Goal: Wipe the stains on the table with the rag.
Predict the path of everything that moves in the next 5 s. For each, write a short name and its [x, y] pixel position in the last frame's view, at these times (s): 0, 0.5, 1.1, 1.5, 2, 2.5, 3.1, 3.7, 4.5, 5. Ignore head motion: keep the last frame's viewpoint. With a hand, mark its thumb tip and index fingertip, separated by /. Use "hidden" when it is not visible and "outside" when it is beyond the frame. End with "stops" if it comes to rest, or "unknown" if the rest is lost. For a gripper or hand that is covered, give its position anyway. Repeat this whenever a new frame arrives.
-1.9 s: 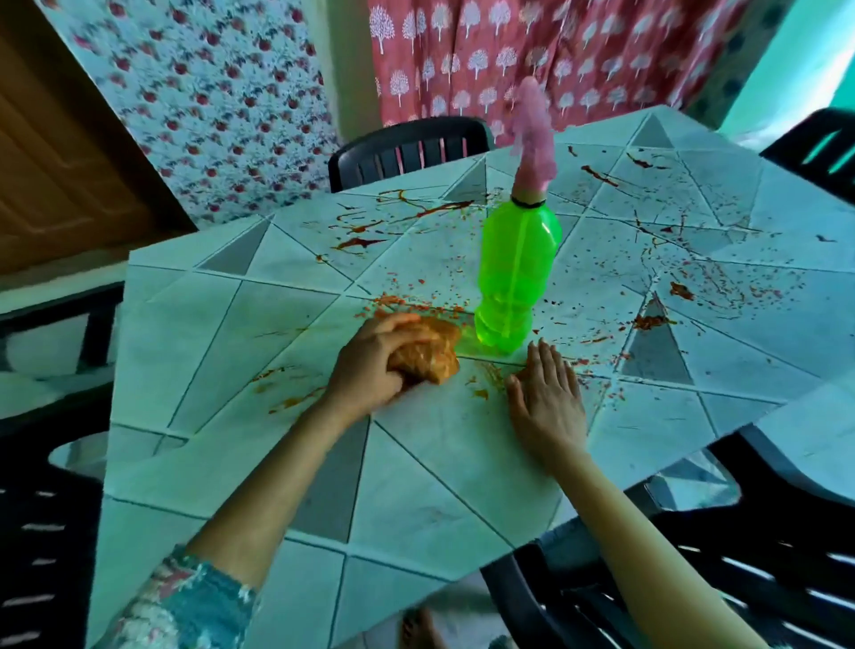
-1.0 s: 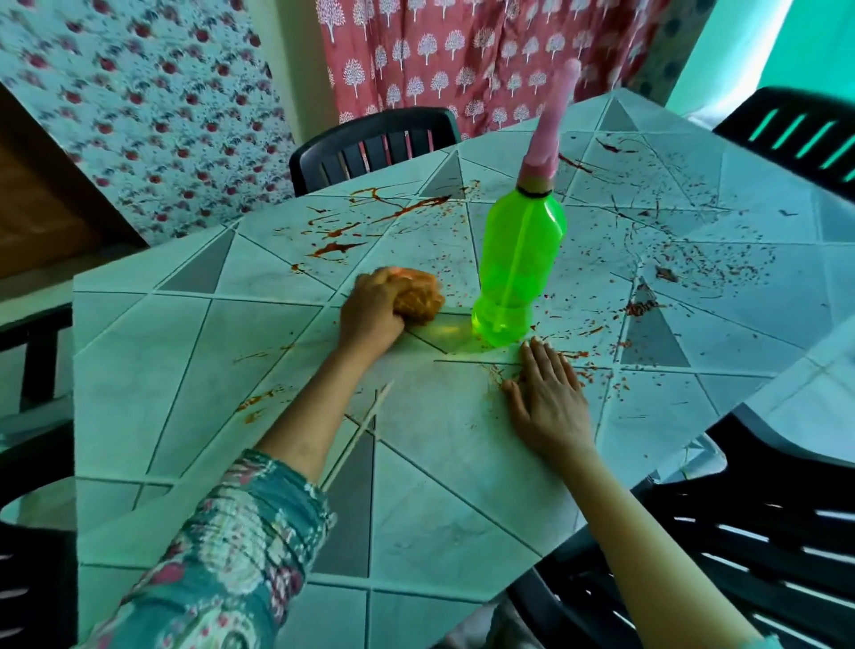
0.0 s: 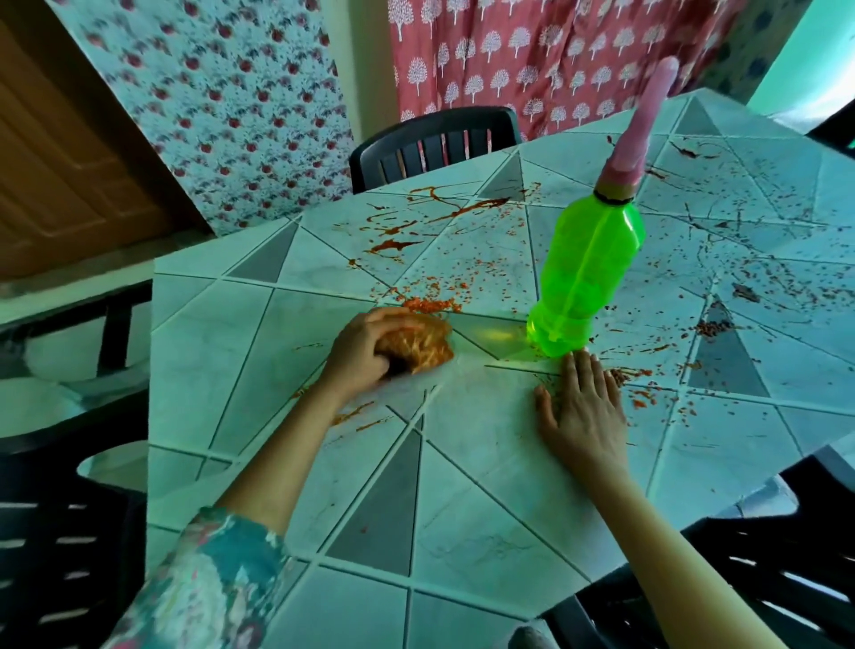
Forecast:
orange rag: [417, 344] [285, 307] [254, 321] [452, 289] [367, 302] [353, 325] [353, 325] [353, 325] [353, 304] [356, 404]
green spray bottle with pink nozzle: [589, 257] [589, 257] [589, 257] [589, 257] [589, 257] [585, 257] [250, 493] [190, 544] stops
left hand: [373, 357]/[422, 325] [283, 301]/[275, 303] [244, 330]/[240, 315] [430, 296]/[431, 270] [397, 332]/[365, 295] [677, 269]/[539, 210] [341, 478]/[188, 481] [262, 553]/[74, 578] [397, 306]/[336, 276] [377, 426]/[324, 391]
right hand: [542, 386]/[575, 351] [541, 386]/[573, 353] [541, 385]/[574, 354] [543, 386]/[574, 351] [570, 392]/[587, 349] [629, 410]/[629, 388] [518, 491]/[495, 409] [501, 496]/[488, 415] [527, 446]/[535, 398] [537, 450]/[537, 385]

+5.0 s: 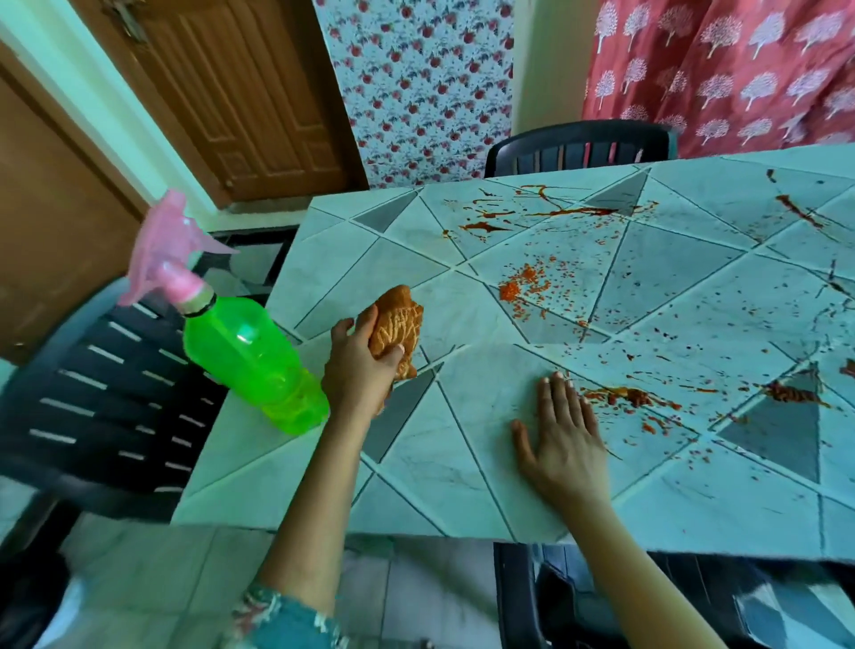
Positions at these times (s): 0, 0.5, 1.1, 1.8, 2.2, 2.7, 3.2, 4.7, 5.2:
orange rag: [394, 329] [516, 388] [543, 383] [565, 362] [457, 319] [622, 294] [514, 277] [399, 220] [446, 184]
left hand: [397, 345]/[371, 306] [524, 407]/[500, 368] [577, 411]/[534, 373] [583, 387]/[561, 347] [482, 327]/[455, 307] [615, 307]/[606, 268] [522, 296]/[504, 262] [414, 222]/[397, 219] [447, 195]/[438, 174]
right hand: [518, 419]/[552, 374] [641, 432]/[664, 380] [725, 439]/[746, 393] [727, 438]/[744, 392] [739, 420]/[754, 376] [685, 351]/[720, 325] [637, 340]/[675, 325] [577, 283]/[613, 267] [582, 271]/[620, 252]

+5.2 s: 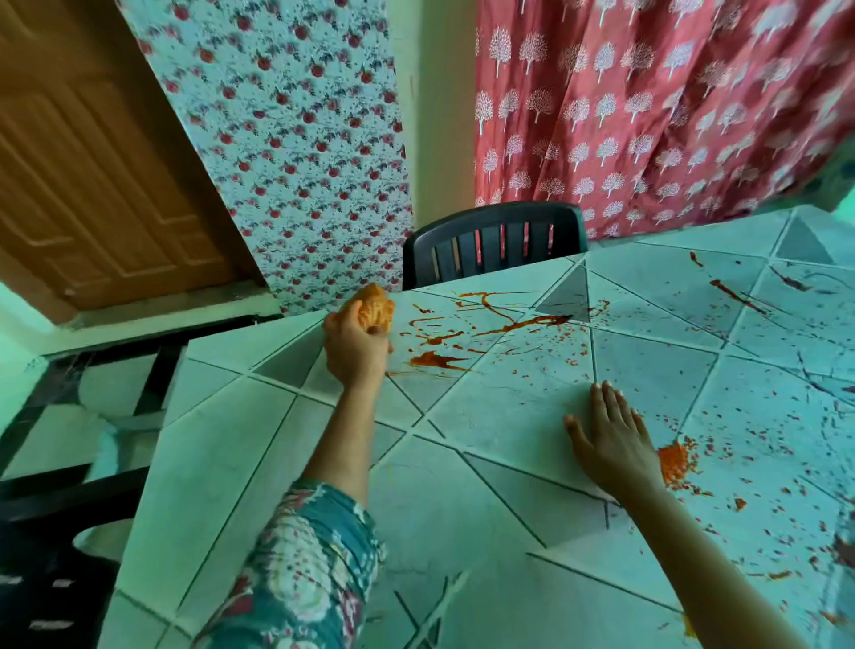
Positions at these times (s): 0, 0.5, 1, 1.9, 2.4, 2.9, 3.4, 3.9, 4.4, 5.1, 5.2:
orange rag: [371, 310] [505, 347] [374, 283] [661, 356] [546, 308] [469, 322] [541, 358] [660, 404] [605, 448] [604, 539] [680, 499]
left hand: [378, 329]/[360, 303] [503, 362]/[500, 331] [380, 299]/[365, 282] [641, 359]/[666, 335] [549, 326]/[550, 300] [476, 341]/[465, 313] [534, 382]/[527, 344] [665, 427]/[644, 371] [622, 476]/[592, 435] [646, 564]/[585, 531] [720, 528]/[663, 485]
right hand: [569, 411]/[600, 378] [569, 413]/[602, 375] [577, 410]/[611, 371] [660, 425]/[704, 393] [702, 481]/[721, 431] [715, 521]/[733, 463] [721, 540]/[742, 482] [716, 536]/[753, 482] outside outside outside

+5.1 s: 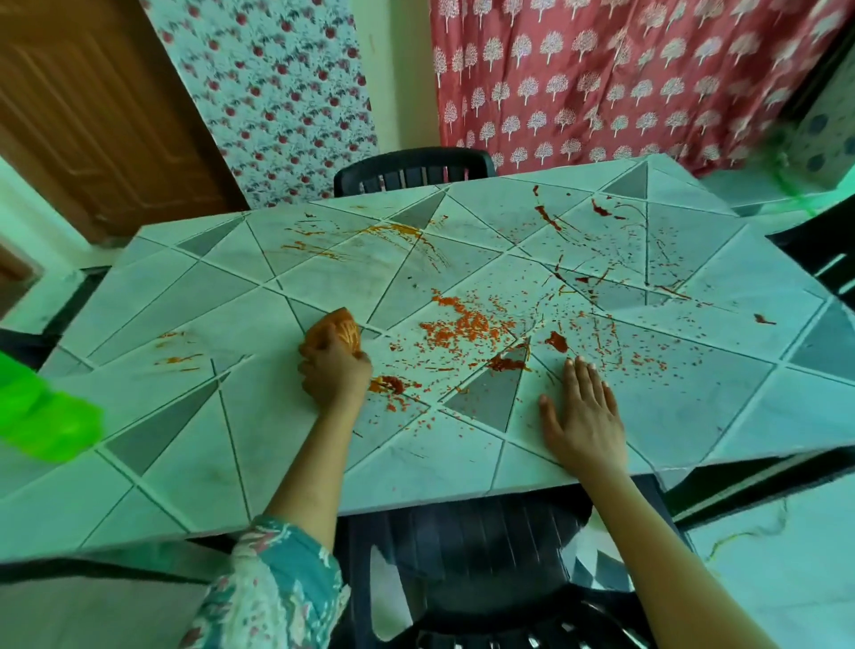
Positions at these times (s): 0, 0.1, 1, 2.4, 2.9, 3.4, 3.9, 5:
orange rag: [335, 335] [392, 318] [464, 341] [405, 436] [390, 447] [463, 388] [548, 347] [382, 343]
left hand: [360, 353]/[327, 331] [413, 337]/[388, 311] [463, 366]/[449, 330] [431, 464]/[386, 428] [406, 465]/[362, 444] [475, 388]/[434, 384] [555, 363]/[524, 337] [400, 356]/[366, 337]
right hand: [544, 396]/[574, 357] [545, 395]/[574, 356] [563, 386]/[572, 353] [583, 394]/[580, 348] [583, 390]/[579, 349] [613, 352]/[592, 314] [626, 347]/[597, 320] [610, 308]/[593, 284]

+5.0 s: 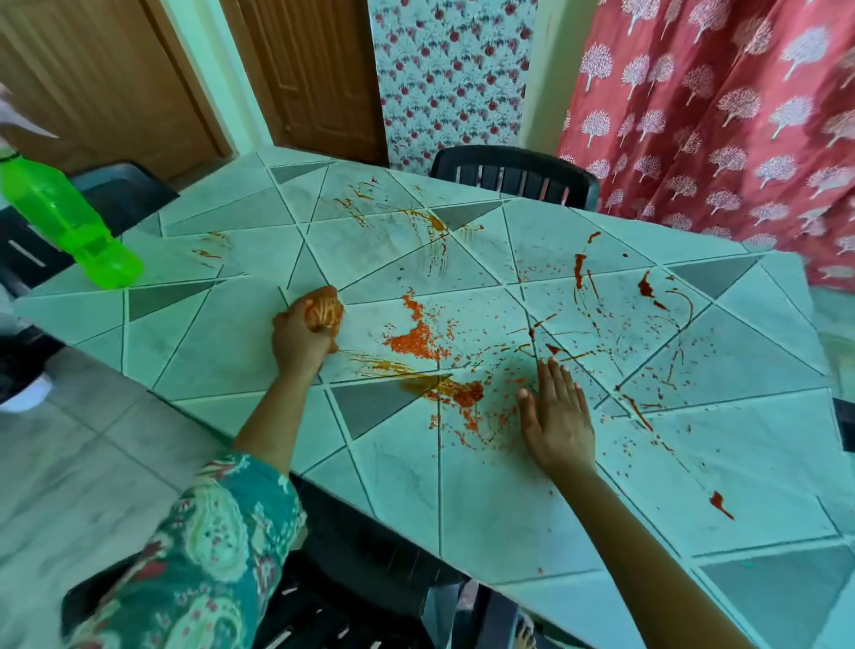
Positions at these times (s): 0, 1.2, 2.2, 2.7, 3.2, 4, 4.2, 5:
orange rag: [321, 313] [368, 287] [371, 263] [406, 242] [524, 272] [482, 199] [453, 206] [461, 183]
left hand: [328, 331]/[313, 302] [370, 305]/[353, 276] [378, 279]/[361, 251] [410, 263]/[388, 230] [510, 285]/[515, 254] [477, 215]/[472, 187] [450, 221]/[446, 199] [458, 198]/[452, 181]
right hand: [524, 389]/[547, 359] [528, 347]/[532, 317] [531, 321]/[536, 296] [551, 302]/[548, 282] [561, 289]/[565, 274] [592, 270]/[598, 259] [591, 272]/[596, 261] [575, 288]/[591, 285]

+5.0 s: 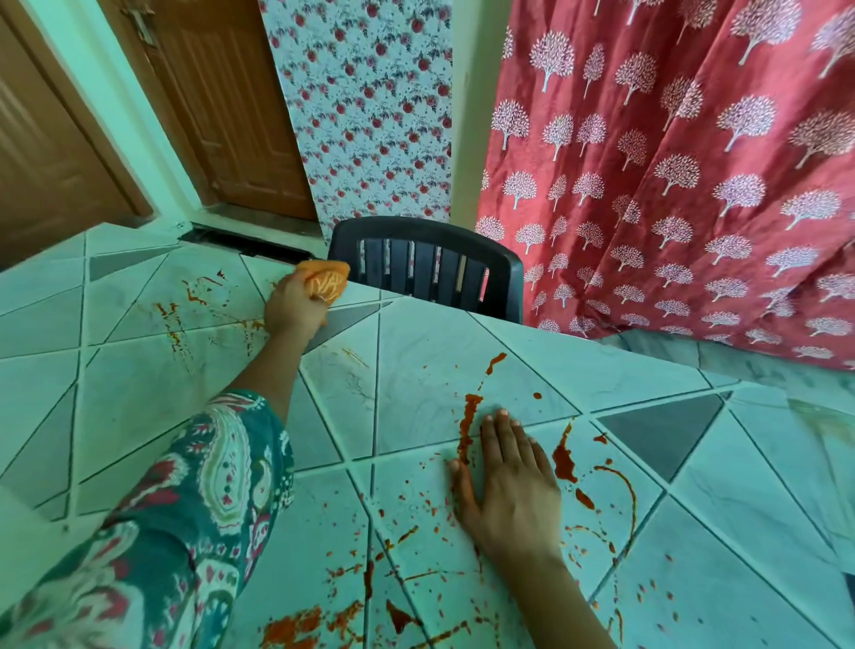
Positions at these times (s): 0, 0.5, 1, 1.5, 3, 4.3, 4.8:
orange rag: [322, 280] [432, 509] [417, 504] [243, 495] outside outside outside
left hand: [317, 301]/[312, 277] [406, 501]/[451, 471] [384, 550]/[414, 475] [215, 538]/[231, 463] outside outside outside
right hand: [457, 462]/[490, 439] [497, 505]/[515, 432] outside/[522, 558] outside outside outside outside

